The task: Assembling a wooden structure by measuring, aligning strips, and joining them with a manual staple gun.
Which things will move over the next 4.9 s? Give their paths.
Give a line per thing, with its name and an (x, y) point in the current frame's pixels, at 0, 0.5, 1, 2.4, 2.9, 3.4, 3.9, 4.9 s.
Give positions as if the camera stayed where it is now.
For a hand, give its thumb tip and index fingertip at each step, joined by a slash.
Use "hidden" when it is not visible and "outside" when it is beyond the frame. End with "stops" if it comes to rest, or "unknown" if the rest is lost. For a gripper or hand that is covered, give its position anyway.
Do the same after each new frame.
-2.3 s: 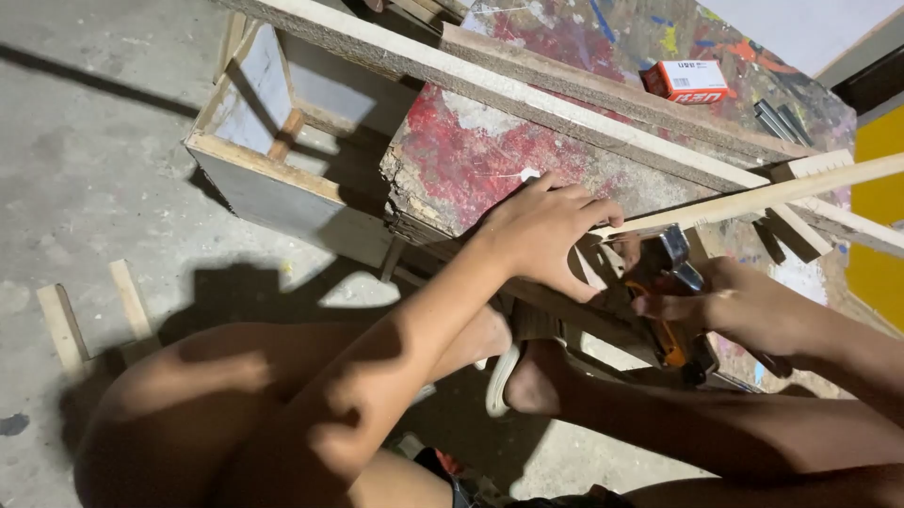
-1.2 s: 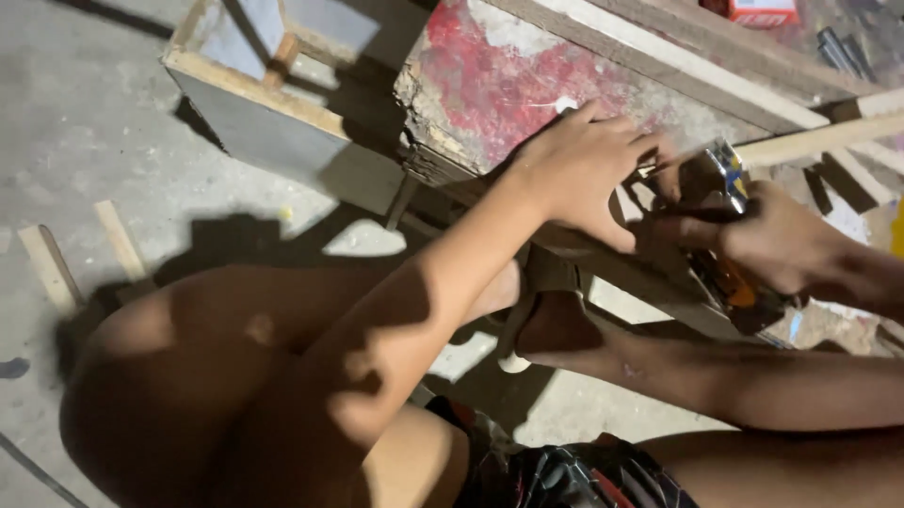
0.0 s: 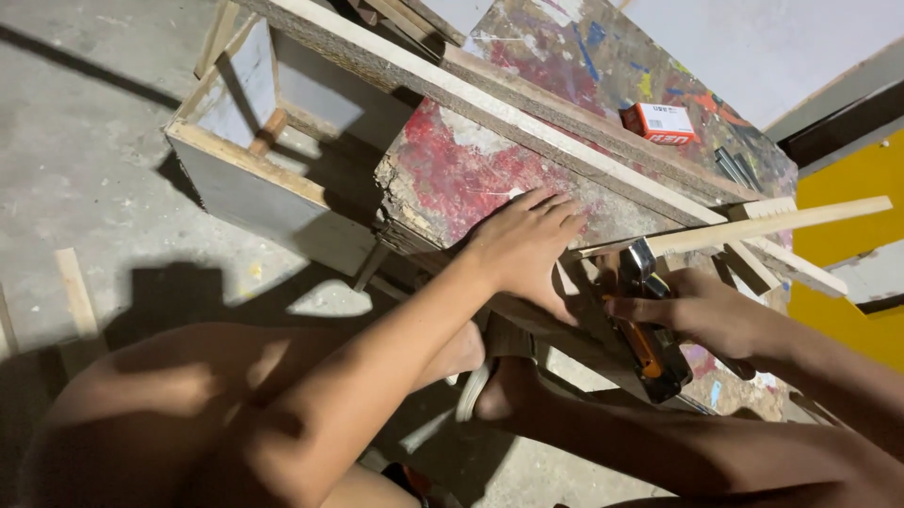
black staple gun with orange grip: (647, 322) (672, 317) (864, 335) hidden hidden (806, 390) (727, 381) (710, 364)
wooden strip assembly with attached blocks: (742, 230) (756, 231) (814, 227) (740, 227) (835, 222) (798, 216) (747, 190) (754, 194)
left hand: (570, 331)/(578, 214) (574, 341)/(589, 206) (578, 334)/(636, 255) (683, 268)/(662, 284) (671, 328)/(712, 275) (638, 362)/(675, 319) (665, 378)/(692, 319) (679, 374)/(704, 321)
right hand: (623, 312)/(642, 339) (671, 298)/(675, 307) outside unknown

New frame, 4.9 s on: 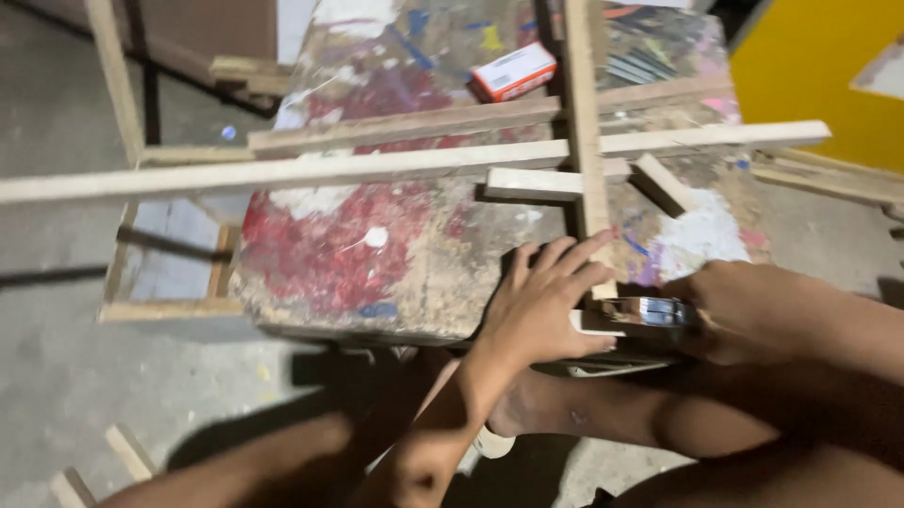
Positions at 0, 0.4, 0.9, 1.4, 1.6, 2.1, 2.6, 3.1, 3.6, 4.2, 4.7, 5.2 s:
black staple gun with orange grip: (644, 313) (640, 306) (639, 302) (643, 302) (644, 301) (641, 298) (668, 307) (649, 304) (648, 301) (657, 303) (672, 293) (685, 308)
left hand: (601, 346)/(605, 277) (606, 341)/(603, 282) (617, 336)/(605, 277) (617, 337)/(606, 276) (610, 340)/(602, 280) (604, 339)/(601, 272) (600, 344)/(600, 278) stops
right hand: (691, 338)/(687, 326) (689, 336)/(685, 314) (687, 339)/(691, 316) (691, 335)/(683, 322) (698, 334)/(689, 324) (670, 328)/(662, 312) (706, 340)/(701, 325) (714, 331)/(707, 321) (704, 337)/(703, 325) (686, 335)/(700, 322) (689, 338)/(698, 327) (711, 346)/(712, 331)

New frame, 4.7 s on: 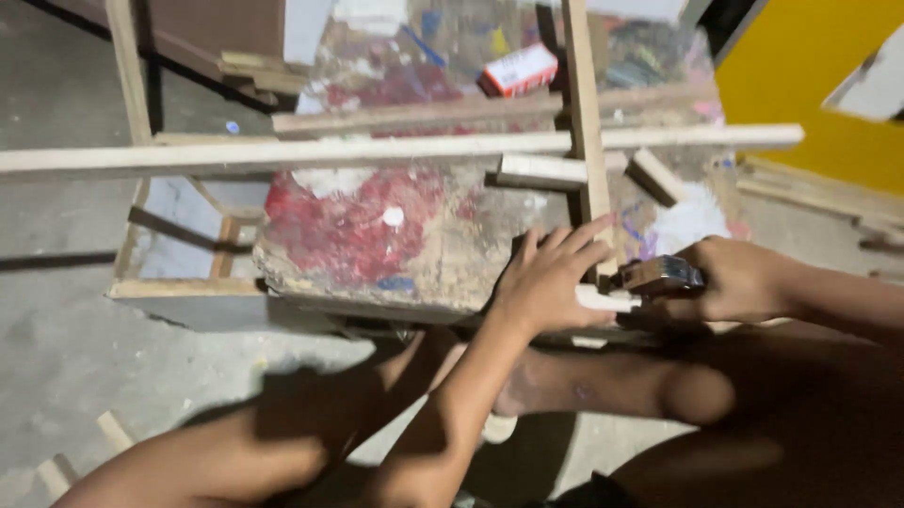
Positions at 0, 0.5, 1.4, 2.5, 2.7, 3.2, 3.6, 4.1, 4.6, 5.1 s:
black staple gun with orange grip: (661, 278) (681, 293) (656, 291) (662, 292) (660, 297) (657, 290) (670, 294) (680, 297) (662, 297) (649, 301)
wooden strip assembly with attached blocks: (585, 113) (582, 113) (577, 131) (581, 140) (580, 142) (579, 146) (579, 144) (585, 141) (583, 140) (580, 152)
right hand: (677, 317)/(683, 308) (696, 323)/(696, 312) (722, 325)/(700, 308) (730, 326)/(722, 326) (726, 326)/(705, 327) (684, 317)/(694, 288) (723, 315)/(703, 312) (733, 321)/(716, 317) (721, 319)/(703, 318) (698, 327)/(711, 329)

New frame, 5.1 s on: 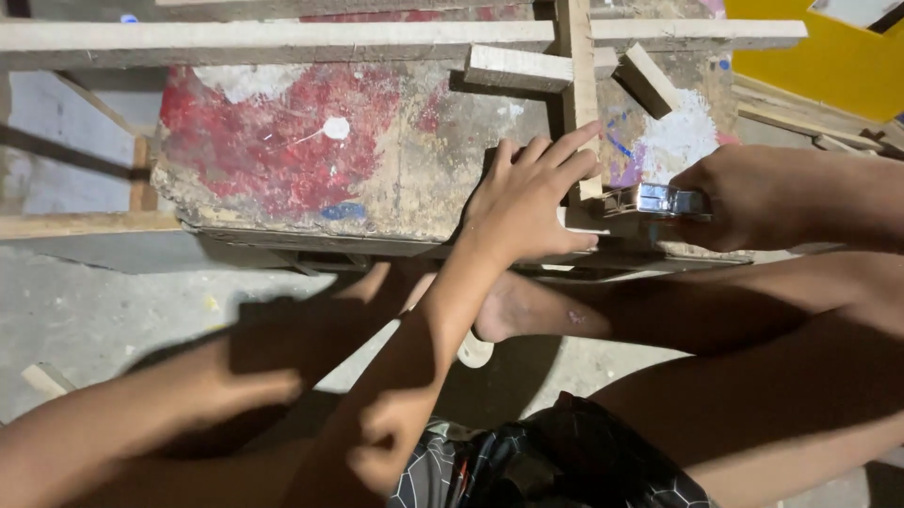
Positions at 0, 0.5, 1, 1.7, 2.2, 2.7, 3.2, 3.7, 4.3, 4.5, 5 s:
black staple gun with orange grip: (657, 205) (653, 202) (639, 200) (812, 87) (740, 155) (772, 155) stops
wooden strip assembly with attached blocks: (575, 28) (575, 18) (566, 39) (587, 3) outside outside outside outside outside outside outside
left hand: (587, 248)/(590, 168) (592, 245)/(593, 159) (582, 245)/(588, 165) (585, 239)/(589, 161) (615, 28)/(567, 14) outside outside outside outside unknown
right hand: (690, 241)/(703, 243) (713, 243)/(699, 230) (692, 237)/(665, 200) (762, 143)/(775, 134) (652, 213)/(677, 188) (789, 182)/(766, 156) outside/(589, 8) (551, 91)/(570, 165) outside/(657, 18) outside/(852, 36) outside

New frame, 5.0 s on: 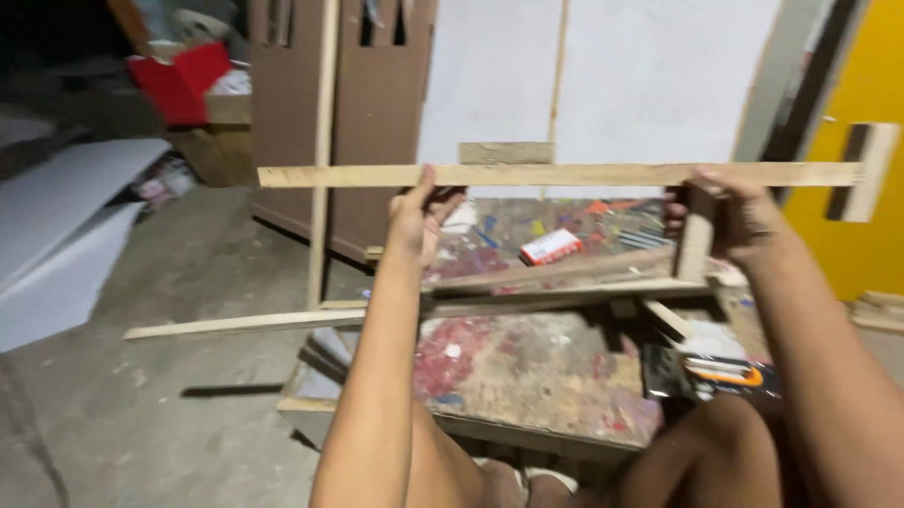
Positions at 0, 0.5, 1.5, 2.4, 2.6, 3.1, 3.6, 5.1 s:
black staple gun with orange grip: (710, 377) (710, 377) (710, 377) (710, 377) (710, 377) (710, 377) (710, 377) (687, 400)
wooden strip assembly with attached blocks: (565, 175) (553, 170) (536, 178) (572, 200) (585, 199) (590, 208) (561, 269) (533, 387)
left hand: (425, 173)/(443, 177) (409, 150)/(422, 164) (382, 153)/(396, 172) (408, 216)/(408, 238) (414, 222)/(413, 244) (439, 231)/(399, 260) (555, 281)/(545, 266) (612, 375)/(595, 349)
right hand: (695, 180)/(675, 190) (660, 220)/(682, 231) (646, 222)/(652, 224) (650, 242)/(617, 223) (624, 216)/(635, 237) (654, 200)/(677, 179) (672, 288)/(667, 281) (686, 423)/(709, 413)

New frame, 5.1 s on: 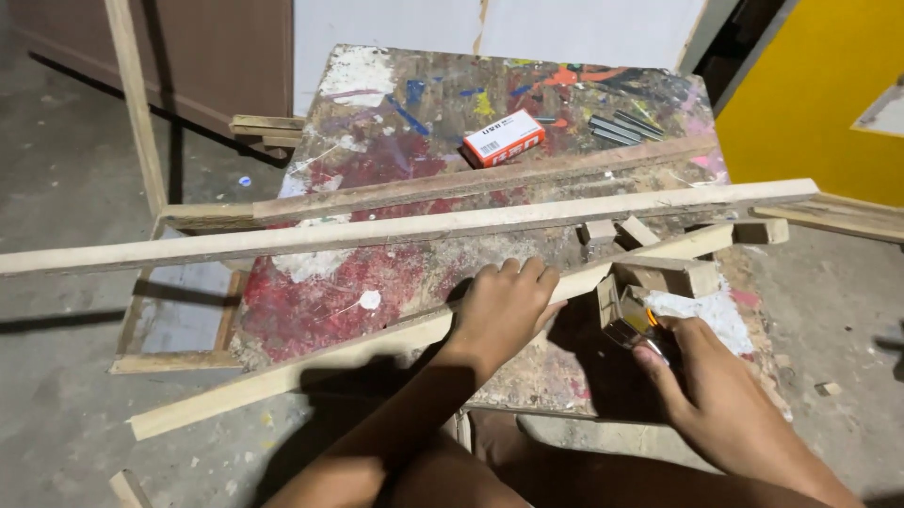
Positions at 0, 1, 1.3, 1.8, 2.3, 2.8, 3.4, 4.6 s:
black staple gun with orange grip: (638, 322) (673, 416) (752, 371) (722, 360) (735, 350) (730, 398) (714, 405) (716, 430)
wooden strip assembly with attached blocks: (459, 319) (465, 340) (465, 343) (483, 308) (502, 312) (501, 334) (508, 344) (526, 356)
left hand: (556, 297)/(536, 266) (551, 309)/(557, 289) (563, 314)/(554, 292) (546, 297)/(561, 274) (563, 323)/(569, 288) (555, 331)/(568, 276) (549, 350)/(555, 338) (549, 378)/(569, 334)
right hand: (644, 359)/(665, 338) (681, 460)/(693, 425) (791, 347)/(749, 346) (736, 340)/(748, 366) (745, 318)/(733, 320) (742, 366)/(736, 381) (737, 382)/(706, 395) (734, 402)/(708, 419)

